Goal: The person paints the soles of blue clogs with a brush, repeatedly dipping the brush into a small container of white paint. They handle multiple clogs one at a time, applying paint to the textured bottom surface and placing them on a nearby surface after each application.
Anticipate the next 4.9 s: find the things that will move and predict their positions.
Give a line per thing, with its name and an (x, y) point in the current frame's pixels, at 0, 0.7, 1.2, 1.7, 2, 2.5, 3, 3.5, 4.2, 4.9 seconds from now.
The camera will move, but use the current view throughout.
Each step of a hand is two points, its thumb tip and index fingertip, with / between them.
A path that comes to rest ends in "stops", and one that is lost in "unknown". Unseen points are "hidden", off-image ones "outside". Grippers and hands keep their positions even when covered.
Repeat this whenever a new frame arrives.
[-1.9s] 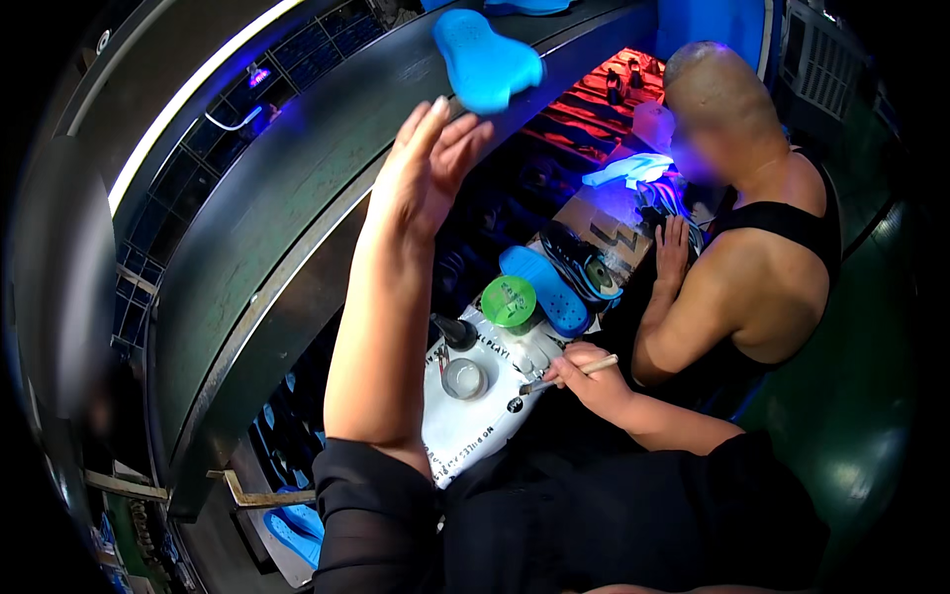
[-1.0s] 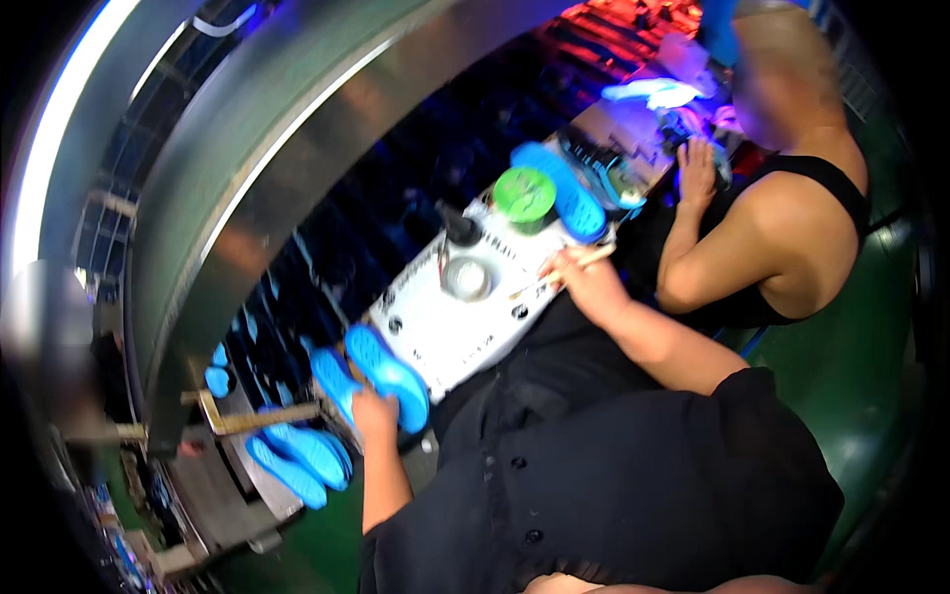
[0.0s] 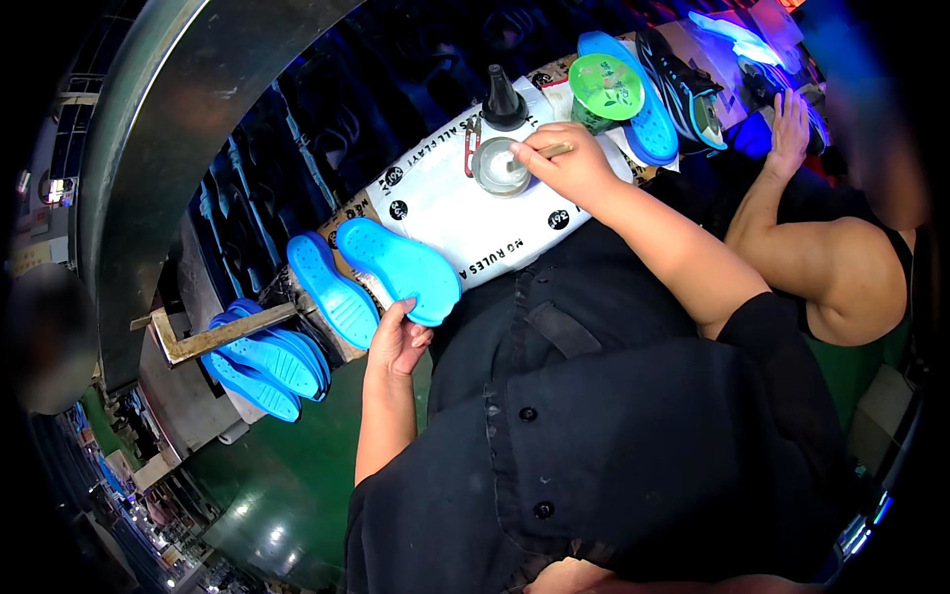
wooden-handled paintbrush: (540, 154) (567, 273) (560, 273) (547, 278) (551, 281) (562, 285) (574, 268) (600, 249) (678, 202) (604, 202)
blue clog sole: (398, 270) (301, 231) (298, 237) (306, 237) (308, 237) (306, 243) (314, 217) (316, 211) hidden hidden
left hand: (410, 302)/(417, 298) (425, 278)/(389, 259) (431, 286)/(395, 273) (433, 291)/(397, 270) (437, 291)/(401, 268) (436, 290)/(399, 271) (437, 284)/(402, 263) (432, 284)/(395, 258) unknown
right hand: (519, 149)/(530, 153) (542, 266)/(541, 268) (528, 269)/(534, 267) (515, 279)/(527, 274) (516, 285)/(526, 281) (529, 284)/(543, 282) (538, 261)/(547, 268) (573, 231)/(574, 241) (670, 180)/(656, 199) (600, 176)/(577, 205)

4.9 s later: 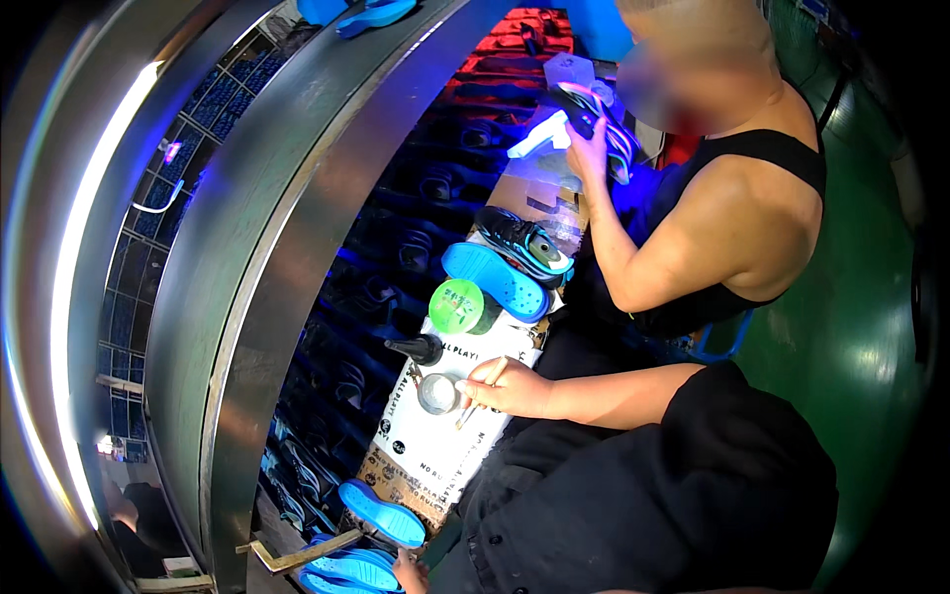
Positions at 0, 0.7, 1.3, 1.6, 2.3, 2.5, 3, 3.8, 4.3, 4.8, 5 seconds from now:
wooden-handled paintbrush: (481, 394) (481, 413) (453, 455) (452, 459) (457, 465) (458, 458) (450, 469) (520, 365) (508, 362) (375, 508) (375, 523)
blue clog sole: (382, 512) (399, 524) (327, 479) (323, 477) (323, 479) (322, 486) (318, 497) (362, 186) hidden hidden hidden
left hand: (391, 541)/(390, 544) (419, 544)/(424, 538) (406, 495)/(379, 486) (409, 495)/(377, 487) (416, 496)/(383, 491) (416, 497)/(382, 494) (414, 500)/(384, 502) (309, 242)/(331, 223) (397, 461)/(396, 445) outside (346, 585)/(349, 576)
right hand: (463, 383)/(468, 405) (461, 402)/(467, 418) (430, 456)/(444, 459) (429, 465)/(444, 463) (436, 475)/(449, 468) (439, 467)/(451, 463) (432, 473)/(446, 471) (504, 351)/(505, 372) (504, 327)/(500, 365) (375, 518)/(376, 516) (379, 540)/(384, 524)

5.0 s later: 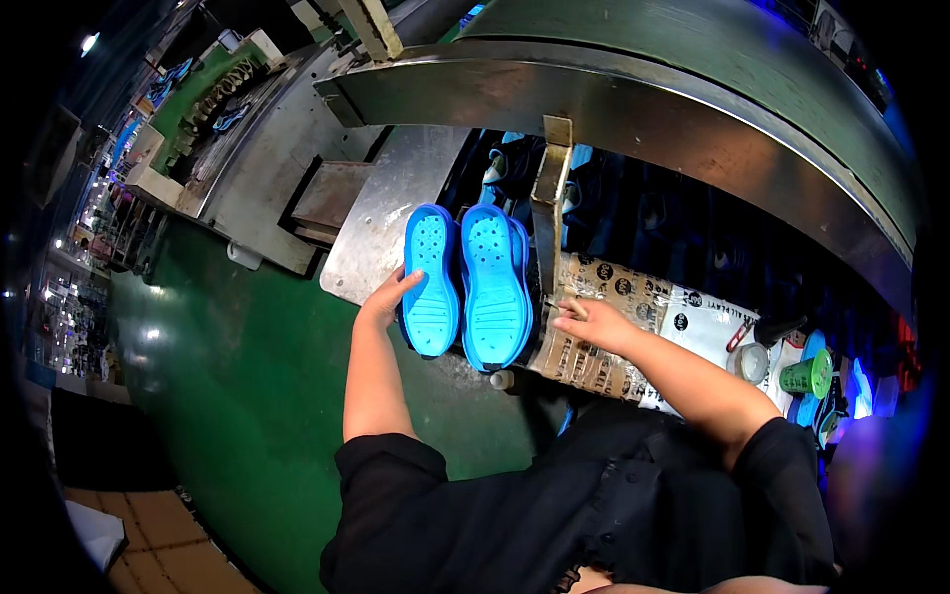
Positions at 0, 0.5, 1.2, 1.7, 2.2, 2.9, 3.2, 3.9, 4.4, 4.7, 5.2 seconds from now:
wooden-handled paintbrush: (572, 309) hidden hidden (788, 409) (772, 374) (804, 398) (791, 435) (786, 445) (782, 449) (788, 449) (801, 444)
blue clog sole: (494, 287) (532, 336) (650, 344) (647, 345) (669, 354) (724, 297) (747, 288) (750, 297) (743, 303) (716, 310) (756, 292)
blue clog sole: (430, 281) (480, 363) (597, 326) (649, 337) stops
blue clog sole: (521, 260) (547, 313) (737, 412) stops
left hand: (423, 273)/(416, 262) (488, 384)/(455, 368) (560, 335)/(550, 301) (611, 364)/(603, 351) (641, 374)/(636, 361) (718, 374)/(710, 347) (737, 387)/(730, 355) (731, 403)/(736, 370) (733, 408)/(737, 383) (723, 403)/(730, 377) (743, 390)/(744, 346)
right hand: (556, 324)/(562, 316) (556, 361)/(561, 329) (686, 372)/(695, 365) (815, 398)/(787, 393) (768, 364)/(765, 367) (818, 388)/(798, 387) (790, 426)/(783, 425) (782, 433)/(780, 434) (776, 441)/(774, 442) (782, 440)/(778, 442) (805, 429)/(795, 433)

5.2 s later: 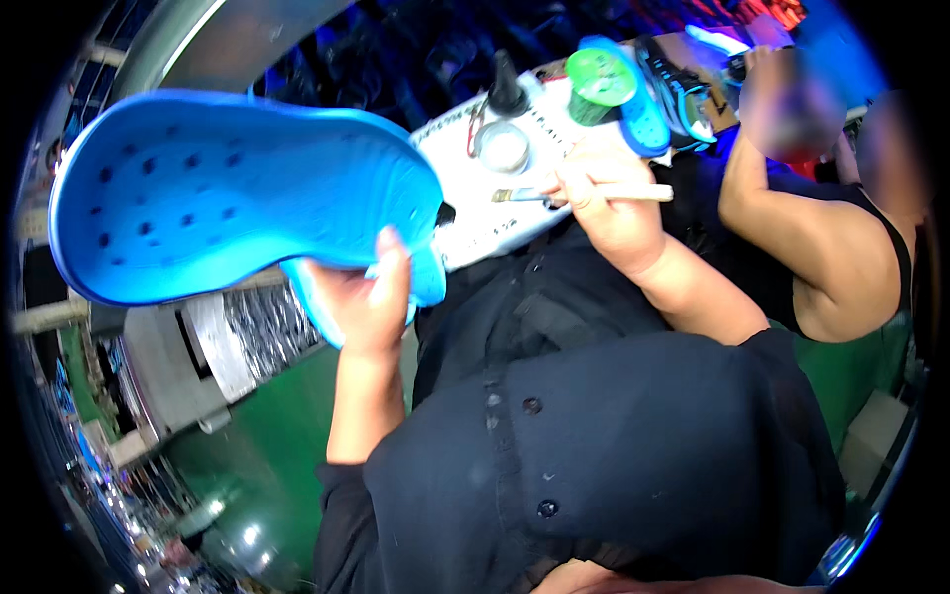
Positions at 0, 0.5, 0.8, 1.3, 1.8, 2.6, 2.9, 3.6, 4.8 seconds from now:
wooden-handled paintbrush: (582, 193) (661, 165) (662, 172) (573, 182) (566, 191) (546, 235) (557, 219) (556, 226) (600, 191)
blue clog sole: (246, 193) outside hidden hidden hidden hidden hidden hidden hidden
blue clog sole: (312, 301) (312, 301) (312, 301) (312, 275) (321, 269) (332, 145) (322, 157) (309, 186) (289, 154)
right hand: (558, 175)/(556, 189) (651, 144)/(636, 162) (656, 150)/(638, 168) (559, 162)/(547, 184) (552, 170)/(539, 192) (512, 229)/(520, 235) (523, 210)/(529, 220) (522, 229)/(533, 224) (580, 176)/(572, 191)

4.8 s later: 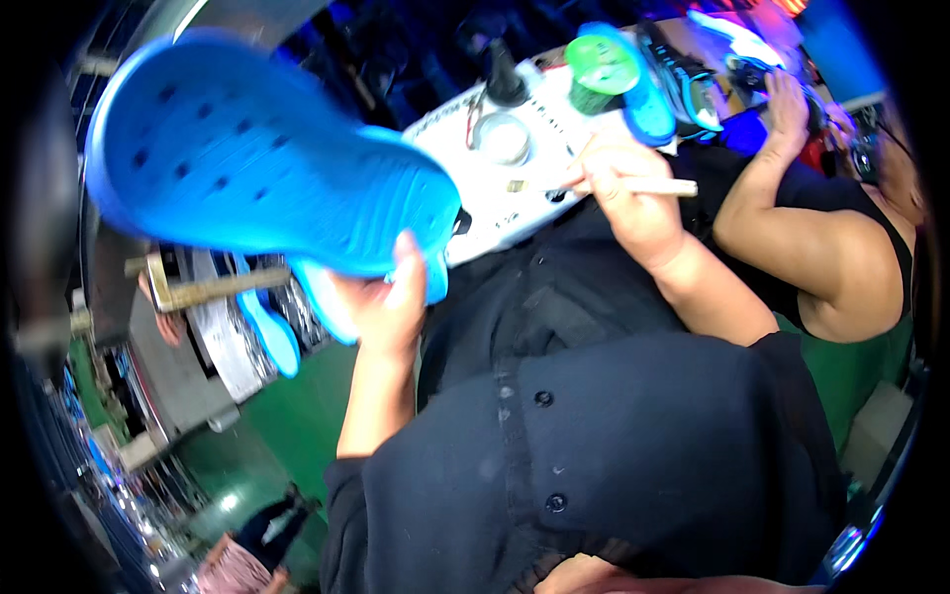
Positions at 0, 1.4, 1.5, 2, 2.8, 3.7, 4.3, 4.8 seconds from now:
wooden-handled paintbrush: (603, 186) (594, 181) (592, 183) (588, 192) (532, 126) (576, 104) (573, 191) (560, 195)
blue clog sole: (433, 230) (433, 230) (433, 230) (433, 230) (403, 225) (405, 187) (346, 136) (336, 145)
left hand: (405, 241)/(354, 210) (721, 191)/(738, 128) (711, 210)/(730, 144) (526, 504)/(614, 442) (409, 266)/(366, 248) (421, 247)/(428, 215) (440, 210)/(398, 186) (442, 216)/(401, 195)
right hand: (581, 170)/(574, 185) (580, 158)/(560, 184) (576, 160)/(556, 187) (563, 171)/(543, 192) (513, 125)/(521, 127) (556, 93)/(550, 104) (555, 177)/(547, 189) (530, 191)/(533, 193)

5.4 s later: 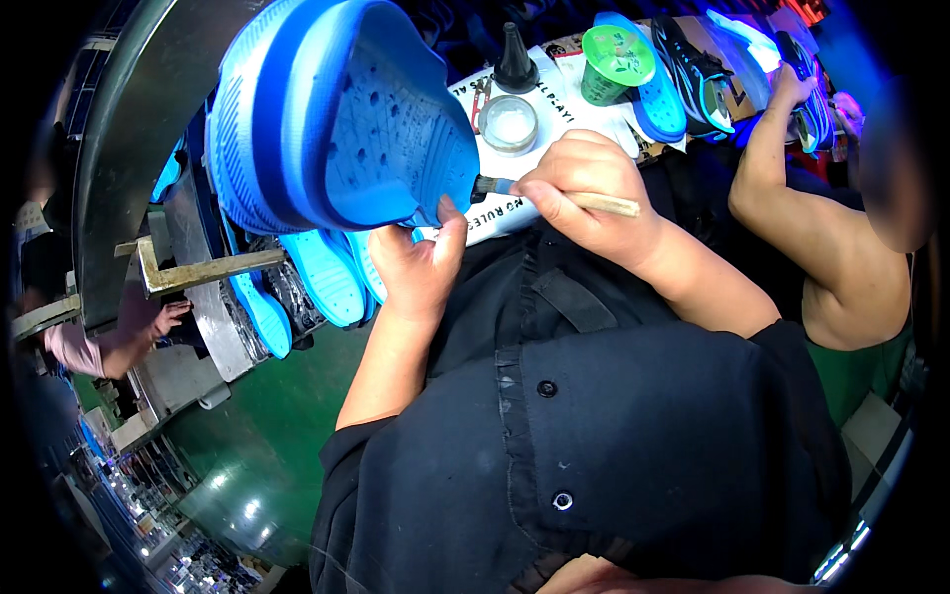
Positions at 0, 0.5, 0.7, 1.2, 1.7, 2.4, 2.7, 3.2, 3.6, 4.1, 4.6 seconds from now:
wooden-handled paintbrush: (557, 195) (575, 205) (556, 212) (583, 185) (654, 163) (662, 164) (608, 161) (597, 164) (608, 163) (584, 202) (594, 190)
blue clog sole: (344, 122) (327, 136) (325, 137) (317, 128) (467, 31) hidden hidden hidden hidden hidden hidden
blue clog sole: (325, 273) (325, 273) (325, 273) (325, 273) (325, 273) (325, 273) (315, 251) (316, 257) (316, 195) (333, 123) (341, 120)
left hand: (448, 207)/(410, 181) (445, 211)/(395, 180) (448, 212)/(398, 181) (440, 210)/(394, 183) (469, 221)/(420, 99) (411, 74)/(406, 61) (316, 277)/(293, 266) (311, 281)/(312, 270) (393, 236)/(371, 214) (435, 211)/(399, 181) (438, 211)/(404, 183)
right hand: (534, 191)/(538, 191) (542, 198)/(546, 203) (527, 206)/(533, 206) (555, 166)/(553, 175) (649, 137)/(628, 157) (655, 143)/(635, 160) (598, 139)/(580, 161) (596, 136)/(577, 159) (605, 130)/(575, 159) (554, 194)/(558, 195) (559, 188)/(563, 193)

